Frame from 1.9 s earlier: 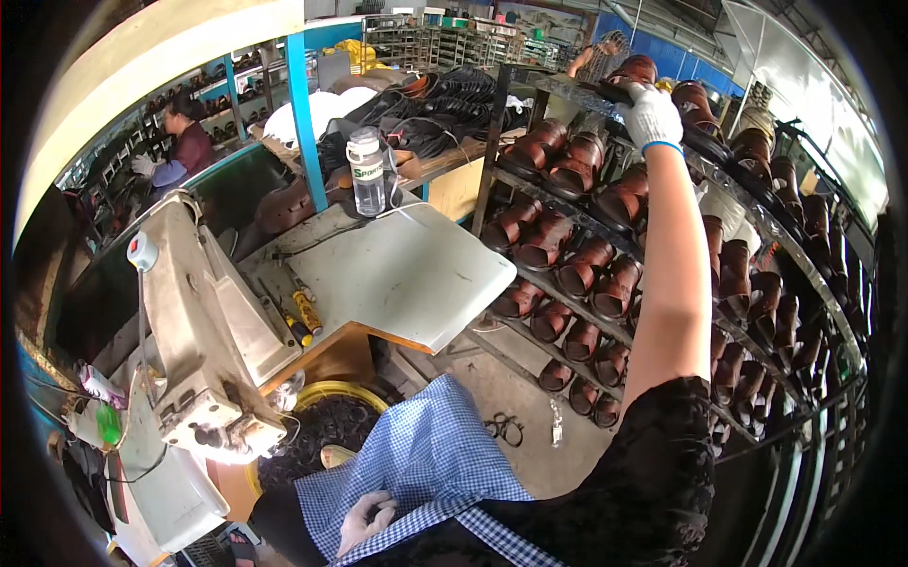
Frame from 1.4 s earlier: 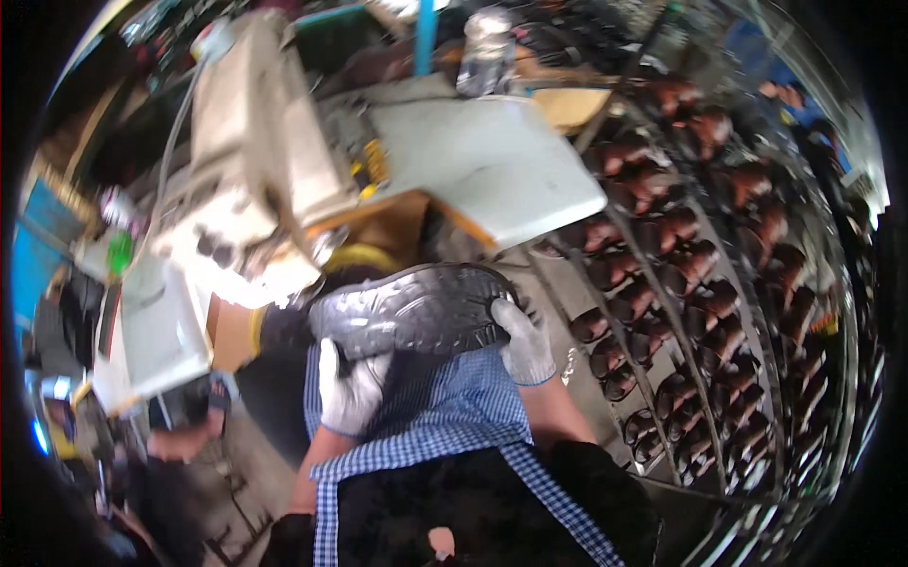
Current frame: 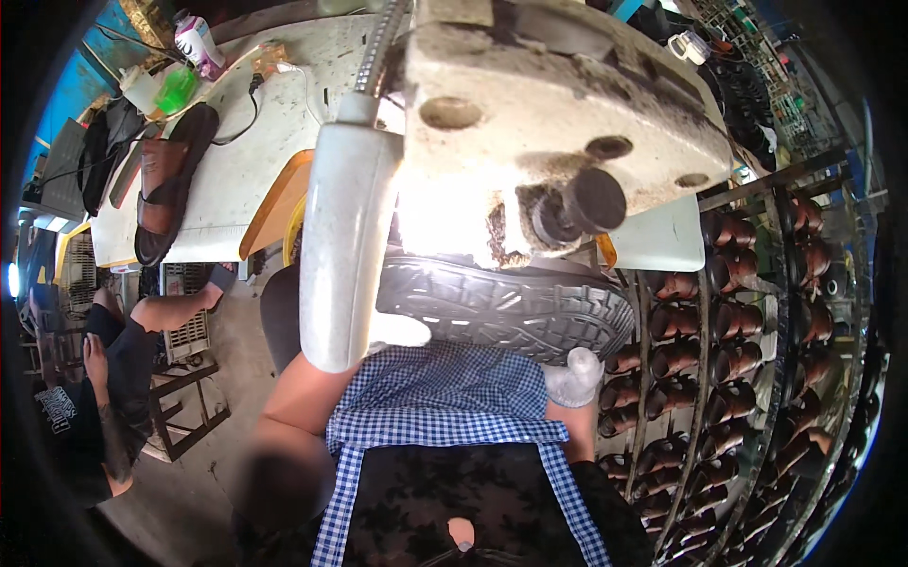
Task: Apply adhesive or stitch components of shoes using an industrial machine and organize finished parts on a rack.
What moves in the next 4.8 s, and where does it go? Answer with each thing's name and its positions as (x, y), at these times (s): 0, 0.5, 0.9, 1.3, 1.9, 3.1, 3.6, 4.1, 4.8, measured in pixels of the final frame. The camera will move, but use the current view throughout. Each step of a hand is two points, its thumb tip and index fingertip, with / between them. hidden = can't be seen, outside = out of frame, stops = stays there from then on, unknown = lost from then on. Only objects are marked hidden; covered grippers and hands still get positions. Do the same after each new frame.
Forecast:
brown leather sandal with black sole: (504, 309) (402, 292) (395, 303) (425, 327) (459, 299) (436, 293) (423, 286) (475, 275) (511, 323)
left hand: (425, 340)/(443, 264) (306, 324)/(327, 266) (274, 309)/(309, 257) (387, 280)/(390, 246) (406, 278)/(405, 243) (294, 230)/(311, 201) (290, 270)/(302, 242) (452, 292)/(434, 236) (408, 346)/(414, 302)
right hand: (577, 352)/(575, 289) (458, 324)/(478, 256) (426, 327)/(411, 260) (422, 302)/(414, 262) (470, 288)/(469, 232) (436, 325)/(440, 279) (421, 315)/(425, 250) (530, 300)/(543, 257) (635, 303)/(582, 252)

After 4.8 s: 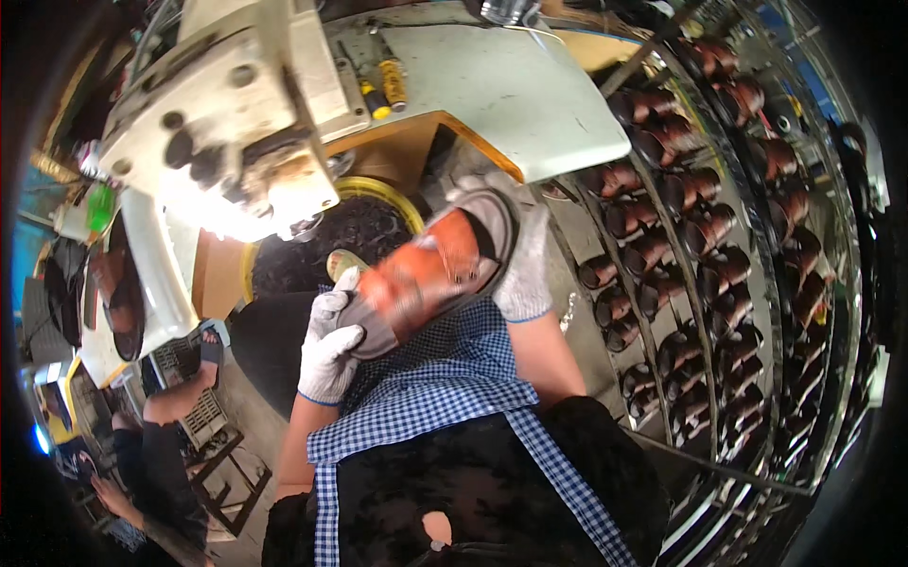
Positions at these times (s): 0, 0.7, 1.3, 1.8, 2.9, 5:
brown leather sandal with black sole: (428, 274) (441, 302) (842, 103) hidden (830, 96) hidden
brown leather sandal with black sole: hidden hidden (864, 176) hidden (855, 157) (388, 280)
left hand: (352, 331)/(346, 291) (360, 320)/(358, 293) (386, 304)/(394, 289) (335, 314)/(332, 306) (320, 317)/(321, 301) (290, 298)/(309, 271)
right hand: (549, 208)/(481, 182) (487, 259)/(480, 240) (838, 136)/(827, 126) (690, 167)/(685, 148) (837, 181)/(864, 174) (491, 282)/(459, 240)

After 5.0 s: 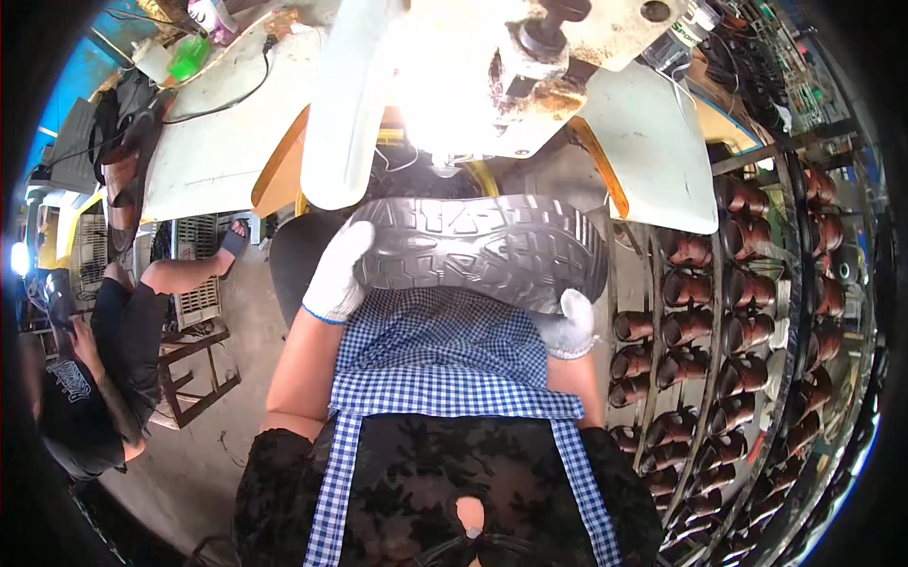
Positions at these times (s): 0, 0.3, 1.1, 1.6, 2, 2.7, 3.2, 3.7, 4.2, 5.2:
brown leather sandal with black sole: (478, 251) (475, 257) (542, 229) (532, 241) (507, 237) (410, 231) (433, 245) (452, 249) (478, 219) (480, 230)
left hand: (369, 226)/(392, 208) (353, 270)/(404, 220) (489, 276)/(500, 202) (443, 280)/(467, 201) (384, 262)/(406, 200) (271, 250)/(308, 209) (409, 217)/(416, 189) (395, 226)/(403, 203) (430, 217)/(418, 171) (327, 180)/(332, 151)
right hand: (569, 295)/(549, 242) (553, 321)/(547, 261) (624, 272)/(606, 225) (617, 304)/(612, 245) (579, 282)/(581, 222) (439, 268)/(438, 189) (445, 253)/(414, 208) (467, 243)/(493, 202) (487, 196)/(466, 180) (511, 262)/(505, 199)

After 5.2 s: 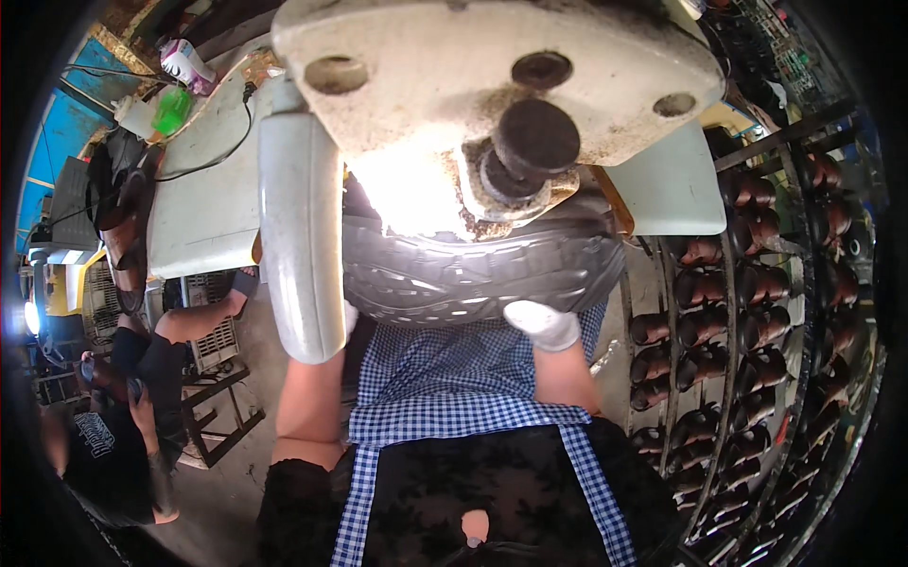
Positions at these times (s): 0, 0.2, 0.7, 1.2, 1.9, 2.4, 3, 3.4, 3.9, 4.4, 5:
brown leather sandal with black sole: (480, 274) (443, 272) (431, 265) (459, 255) (654, 266) (654, 214) (649, 153) stops
brown leather sandal with black sole: hidden hidden hidden hidden (62, 360) (62, 360) (62, 360) (155, 236) (270, 373) (532, 370) (611, 385)
left hand: (322, 237)/(323, 204) (281, 229)/(297, 198) (281, 271)/(292, 244) (447, 278)/(427, 220) (317, 307)/(314, 294) (230, 307)/(216, 294) (217, 294)/(209, 286) (160, 275)/(165, 264) (277, 360)/(239, 338) (475, 352)/(480, 327) (363, 286)/(389, 261)
right hand: (513, 302)/(502, 238) (432, 313)/(433, 256) (425, 306)/(422, 242) (492, 280)/(506, 209) (722, 298)/(718, 281) (616, 201)/(640, 180) (538, 283)/(542, 263) (524, 284)/(525, 275) (393, 409)/(362, 357) (479, 325)/(480, 305) (572, 351)/(564, 286)

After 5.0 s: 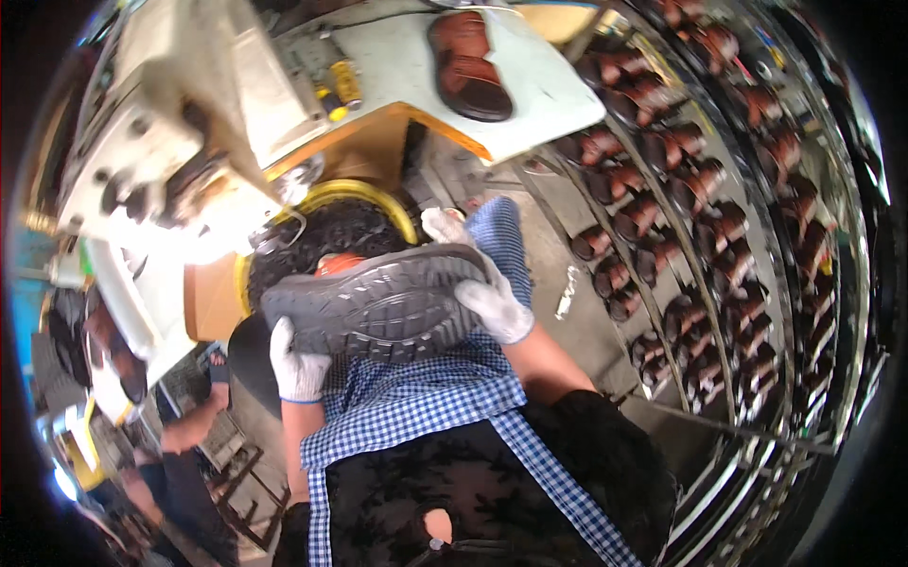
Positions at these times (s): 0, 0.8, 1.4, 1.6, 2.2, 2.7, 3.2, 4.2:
brown leather sandal with black sole: (376, 302) (348, 236) (308, 258) (241, 278) (217, 319) (166, 335) (220, 307) (234, 277)
left hand: (280, 319)/(296, 289) (361, 310)/(355, 217) (298, 336)/(300, 250) (257, 344)/(259, 262) (248, 382)/(235, 326) (236, 325)/(250, 274) (289, 286)/(278, 259) (268, 285)/(262, 255)
right hand: (460, 294)/(434, 238) (506, 220)/(481, 169) (462, 259)/(459, 182) (411, 287)/(399, 203) (320, 332)/(291, 291) (359, 303)/(318, 264) (371, 293)/(376, 250) (415, 199)/(363, 186)

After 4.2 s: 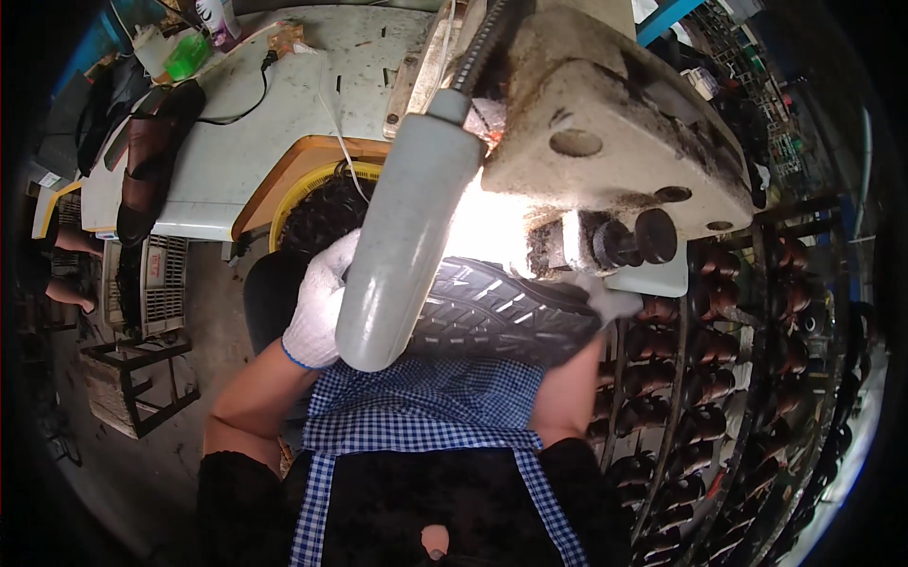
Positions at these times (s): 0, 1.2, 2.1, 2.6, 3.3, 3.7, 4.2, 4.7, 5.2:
brown leather sandal with black sole: (490, 312) (453, 283) (498, 318) (655, 300) (627, 322) (640, 352) (641, 348) (619, 397) (571, 386)
left hand: (395, 274)/(403, 239) (425, 308)/(419, 233) (394, 288)/(442, 273) (408, 342)/(407, 333) (416, 361)/(413, 353) (420, 363)/(413, 356) (417, 363)/(414, 356) (405, 342)/(406, 333) (460, 359)/(462, 356)
right hand: (573, 303)/(542, 259) (441, 324)/(438, 262) (582, 363)/(578, 319) (691, 395)/(690, 366) (672, 403)/(672, 369) (669, 426)/(674, 400) (674, 422)/(677, 396) (632, 415)/(632, 415) (553, 388)/(564, 390)

